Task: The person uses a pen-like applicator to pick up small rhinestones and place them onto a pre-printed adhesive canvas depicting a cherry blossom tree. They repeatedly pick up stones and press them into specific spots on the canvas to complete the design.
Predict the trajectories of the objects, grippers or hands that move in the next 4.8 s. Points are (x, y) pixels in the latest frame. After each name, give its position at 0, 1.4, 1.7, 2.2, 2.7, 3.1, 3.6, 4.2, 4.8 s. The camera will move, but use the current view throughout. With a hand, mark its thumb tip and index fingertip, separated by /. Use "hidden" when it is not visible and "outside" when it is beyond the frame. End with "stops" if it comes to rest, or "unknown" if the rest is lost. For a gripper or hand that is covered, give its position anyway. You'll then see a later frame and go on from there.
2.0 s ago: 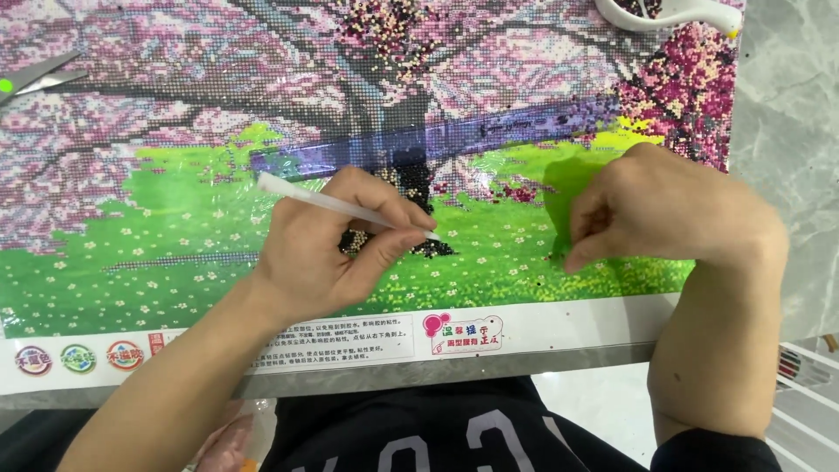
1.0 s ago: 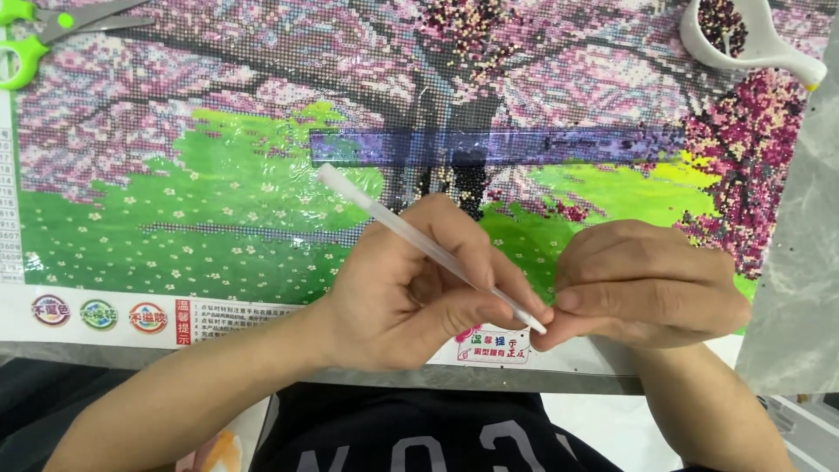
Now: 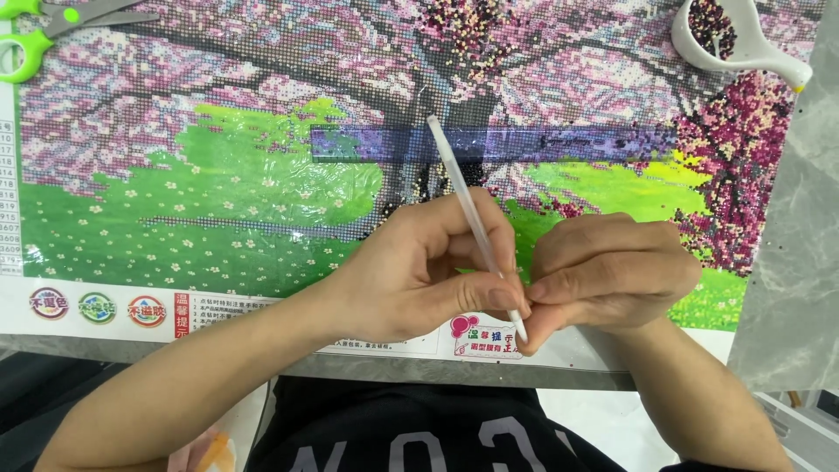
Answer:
translucent white applicator pen: (477, 229) (489, 246) (487, 247) (490, 254) (465, 217) (478, 129) (516, 157) (565, 137) (569, 142)
left hand: (514, 302)/(503, 272) (520, 320)/(513, 302) (518, 318)/(512, 303) (521, 328)/(514, 310) (510, 280)/(507, 275) (536, 180)/(523, 175) (560, 181)/(554, 177) (595, 172)/(583, 165) (599, 178)/(587, 171)
right hand: (524, 343)/(535, 287) (519, 357)/(522, 301) (522, 361)/(523, 304) (522, 362)/(525, 304) (638, 284)/(615, 229) (753, 125)/(697, 131) (721, 107)/(721, 84) (771, 80)/(771, 56) (765, 85)/(760, 68)

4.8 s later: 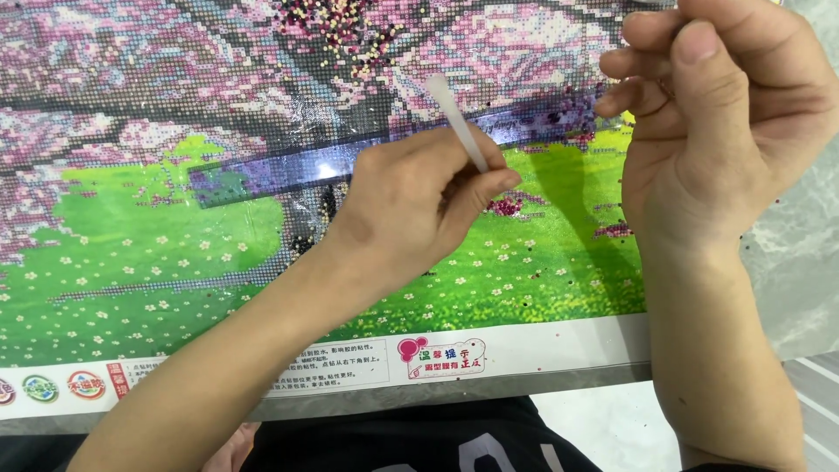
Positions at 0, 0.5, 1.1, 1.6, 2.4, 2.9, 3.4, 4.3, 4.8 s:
translucent white applicator pen: (469, 142) (459, 153) (466, 177) (454, 173) (457, 171) (359, 115) (181, 68) (97, 58) (97, 58)
transparent blue ruler: (397, 152) (397, 152) (397, 152) (397, 152) (397, 152) (397, 152) (397, 152) (353, 159) (343, 191)
left hand: (510, 180)/(499, 172) (492, 186)/(481, 176) (499, 199)/(485, 194) (495, 197)/(485, 190) (499, 199)/(479, 190) (454, 156)/(448, 156) (229, 144)/(172, 143) (452, 218)/(456, 204) (260, 194)/(306, 168)
right hand: (695, 32)/(688, 8) (682, 35)/(679, 11) (681, 35)/(672, 16) (684, 35)/(660, 29) (676, 36)/(656, 27) (679, 31)/outside (532, 72)/(523, 70) (486, 172)/(483, 171) (453, 210)/(447, 198)

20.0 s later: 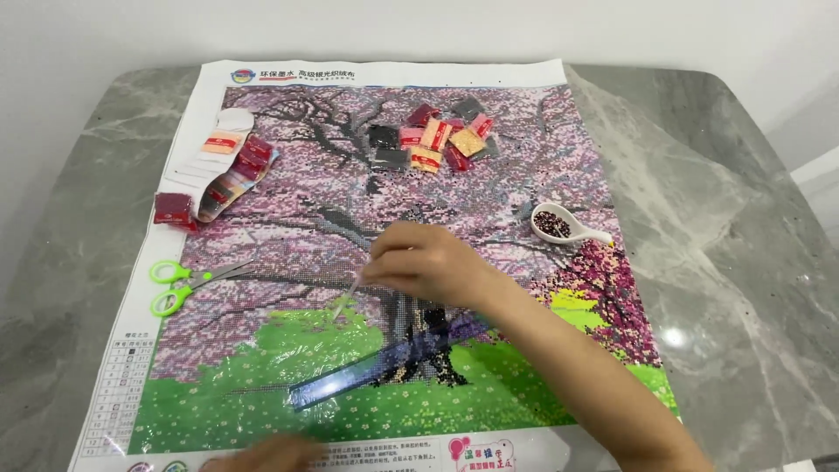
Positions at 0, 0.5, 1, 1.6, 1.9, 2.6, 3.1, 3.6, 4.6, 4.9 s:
translucent white applicator pen: (353, 287) (355, 252) (376, 267) (371, 270) (320, 275) (342, 300) (320, 278) (336, 242) (316, 294) (319, 288)
left hand: (331, 451)/(323, 462) (342, 288)/(341, 276) (390, 273)/(383, 267) (380, 275)/(373, 266) (347, 284)/(334, 277) (352, 308)/(353, 297) (335, 284)/(331, 271) (352, 253)/(349, 237) (345, 293)/(323, 288) (346, 292)/(328, 283)
right hand: (363, 288)/(368, 279) (449, 278)/(451, 262) (444, 290)/(444, 279) (446, 294)/(446, 284) (473, 271)/(468, 262) (461, 271)/(454, 264) (414, 289)/(423, 285) (386, 328)/(397, 322) (464, 282)/(450, 297) (453, 295)/(454, 293)

